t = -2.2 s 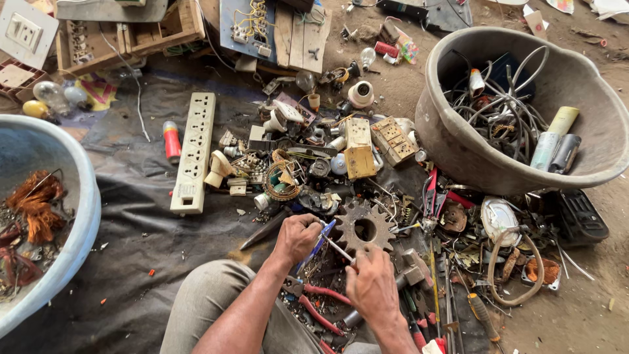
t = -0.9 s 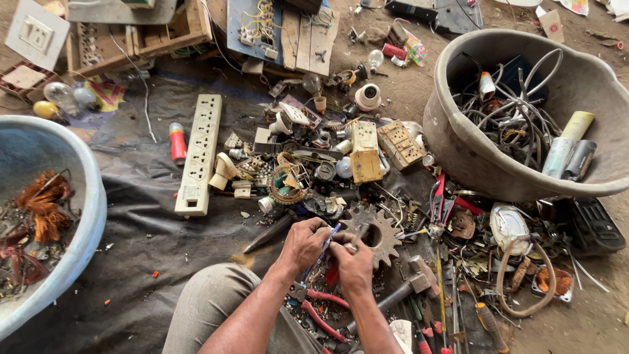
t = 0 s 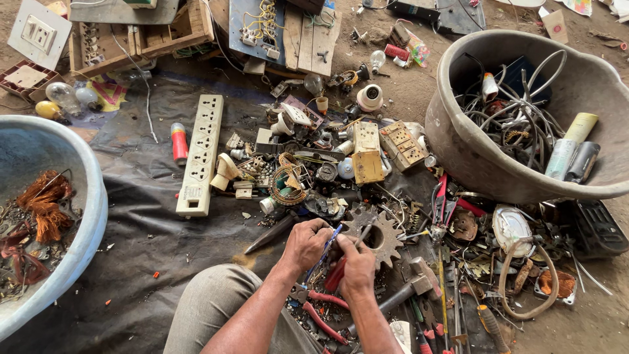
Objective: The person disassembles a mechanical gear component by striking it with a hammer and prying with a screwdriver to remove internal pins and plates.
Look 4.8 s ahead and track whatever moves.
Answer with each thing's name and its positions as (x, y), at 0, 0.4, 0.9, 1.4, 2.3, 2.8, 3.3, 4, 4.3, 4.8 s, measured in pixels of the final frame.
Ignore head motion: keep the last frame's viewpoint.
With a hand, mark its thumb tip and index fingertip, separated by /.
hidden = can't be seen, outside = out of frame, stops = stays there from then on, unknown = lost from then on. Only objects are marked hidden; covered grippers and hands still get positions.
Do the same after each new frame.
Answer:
blue plastic plate: (323, 252) (324, 252) (324, 252) (324, 251) (334, 223) (328, 240) stops
red-handled screwdriver: (348, 256) (345, 261) (340, 267) (353, 262) (337, 287) (338, 318) (329, 305) (327, 294) (329, 294) (338, 302)
right hand: (342, 237)/(340, 240) (337, 241)/(335, 239) (337, 240)/(333, 242) (346, 241)/(347, 238) (324, 263)/(327, 247) (328, 300)/(324, 286) (327, 291)/(316, 282) (318, 300)/(320, 277) (321, 297)/(324, 272) (326, 295)/(324, 272)

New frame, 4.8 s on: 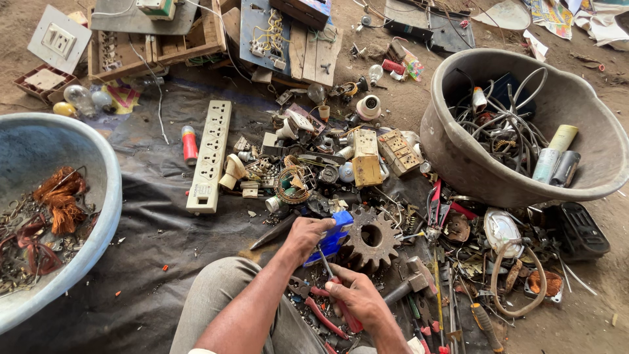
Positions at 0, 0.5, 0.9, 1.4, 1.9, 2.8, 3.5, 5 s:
red-handled screwdriver: (338, 293) (340, 294) (335, 296) (345, 300) (344, 287) (331, 282) stops
left hand: (333, 222)/(334, 227) (336, 222)/(338, 230) (335, 225)/(337, 232) (342, 232)/(341, 239) (345, 235)/(342, 241) (328, 219)/(341, 235) stops
right hand: (327, 285)/(325, 266) (329, 290)/(339, 259) (327, 286)/(324, 276) (333, 275)/(332, 282) (333, 272)/(336, 268) (329, 255)/(327, 256) (332, 255)/(332, 251) (338, 253)/(335, 254)

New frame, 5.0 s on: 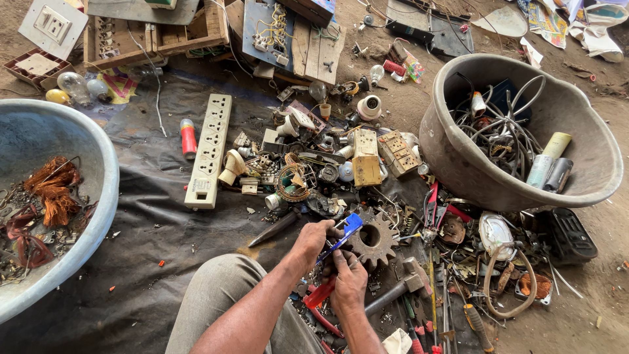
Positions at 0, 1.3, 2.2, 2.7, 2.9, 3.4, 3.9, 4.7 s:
blue plastic plate: (341, 237) (333, 246) (316, 284) stops
red-handled screwdriver: (329, 285) (342, 300) (372, 289) (373, 274) (370, 274) (368, 296) (360, 297) (351, 239)
small metal fitting: hidden hidden hidden (347, 241) (347, 240) (335, 224) (331, 214) (324, 200)
left hand: (330, 220)/(341, 236) (340, 220)/(340, 234) (332, 214)/(322, 238) (344, 241)/(347, 241) (345, 241)/(348, 238) (334, 222)/(342, 225) (325, 208)/(323, 212) (285, 190)/(294, 191)
right hand: (337, 252)/(334, 253) (336, 274)/(341, 257) (352, 273)/(353, 264) (362, 264)/(365, 257) (360, 268)/(358, 265) (365, 262)/(355, 261) (354, 260)/(348, 257) (324, 230)/(326, 227)

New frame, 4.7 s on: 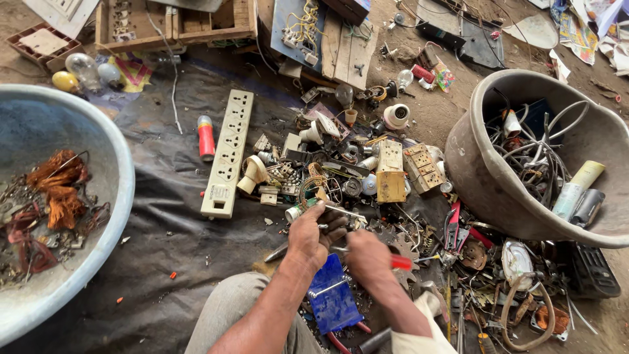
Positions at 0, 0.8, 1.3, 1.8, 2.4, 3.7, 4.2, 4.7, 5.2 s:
red-handled screwdriver: (378, 258) (387, 316) (379, 315) (390, 310) (382, 315) (391, 315) (394, 312) (388, 311) (388, 313)
small metal fitting: (361, 218) (393, 277) (389, 278) (391, 281) (381, 273) (390, 271) (394, 273) (384, 269) (384, 268)
thin metal pin: (340, 210) hidden hidden (361, 267) (357, 259) hidden hidden hidden hidden
left hand: (319, 203)/(329, 204) (390, 274)/(394, 272) (386, 275)/(389, 275) (366, 250)/(385, 244) (363, 239)/(375, 244) (370, 238)/(376, 248) (370, 247)/(376, 250) (381, 264)/(383, 267) (380, 261)/(383, 264)
right hand: (351, 246)/(353, 242) (403, 278)/(397, 281) (400, 278)/(390, 275) (399, 283)/(396, 271) (387, 276)/(378, 270) (400, 277)/(393, 264) (406, 275)/(399, 265) (395, 274)/(388, 266) (394, 274)/(388, 266)

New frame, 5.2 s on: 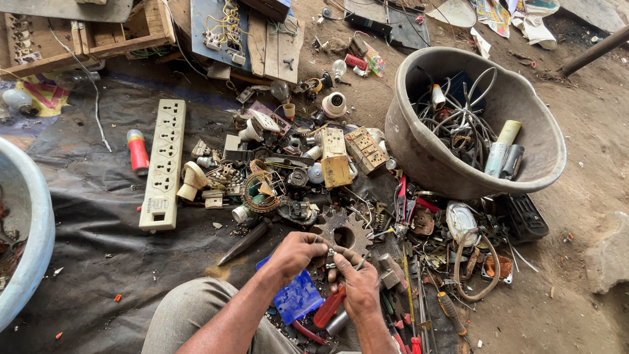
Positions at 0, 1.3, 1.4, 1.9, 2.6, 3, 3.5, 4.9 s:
red-handled screwdriver: (339, 295) (396, 258) (395, 258) (347, 314) (364, 315) (359, 321) (363, 342) (320, 320)
small metal fitting: (331, 253) (325, 238) (326, 239) (342, 258) (361, 275) (357, 277) (349, 285) (322, 240)
left hand: (326, 247)/(330, 249) (327, 234)/(328, 240) (326, 236)/(328, 241) (340, 256)/(344, 250) (343, 262)/(345, 259) (352, 283)/(355, 282) (338, 263)/(342, 265) (319, 241)/(317, 233)
right hand: (340, 256)/(334, 250) (380, 234)/(381, 242) (380, 236)/(381, 245) (334, 271)/(331, 270) (367, 282)/(366, 270) (362, 281)/(359, 269) (359, 290)/(359, 276) (367, 284)/(390, 284)

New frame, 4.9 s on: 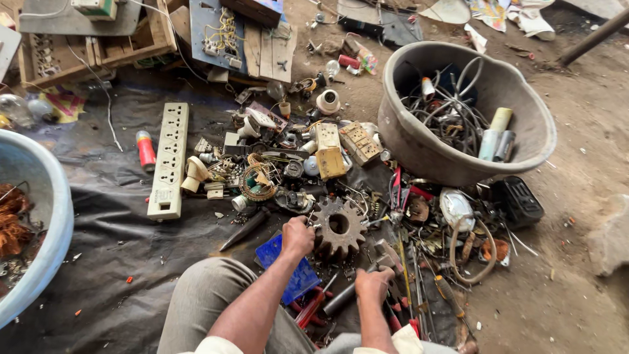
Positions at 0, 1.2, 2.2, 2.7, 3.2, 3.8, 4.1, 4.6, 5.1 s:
metal-handled hammer: (366, 281) (349, 226) (343, 230) (335, 238) (334, 236) (353, 225) (344, 235) (341, 236) (344, 254)
small metal fitting: (314, 227) (307, 225) (306, 224) (307, 225) (308, 225) (310, 227) (308, 227) (310, 227) (334, 227)
left hand: (312, 228)/(310, 221) (307, 229)/(307, 229) (305, 229)/(306, 230) (306, 229)/(304, 228) (307, 227)/(306, 224) (308, 231)/(307, 230) (306, 227)/(305, 225) (309, 229)/(307, 228) (331, 229)/(331, 222)
right hand: (360, 269)/(382, 268) (340, 240)/(355, 215) (337, 238)/(348, 215) (339, 250)/(348, 225) (336, 249)/(344, 221) (347, 238)/(359, 218) (340, 249)/(351, 231) (337, 251)/(348, 233) (351, 245)/(356, 234)

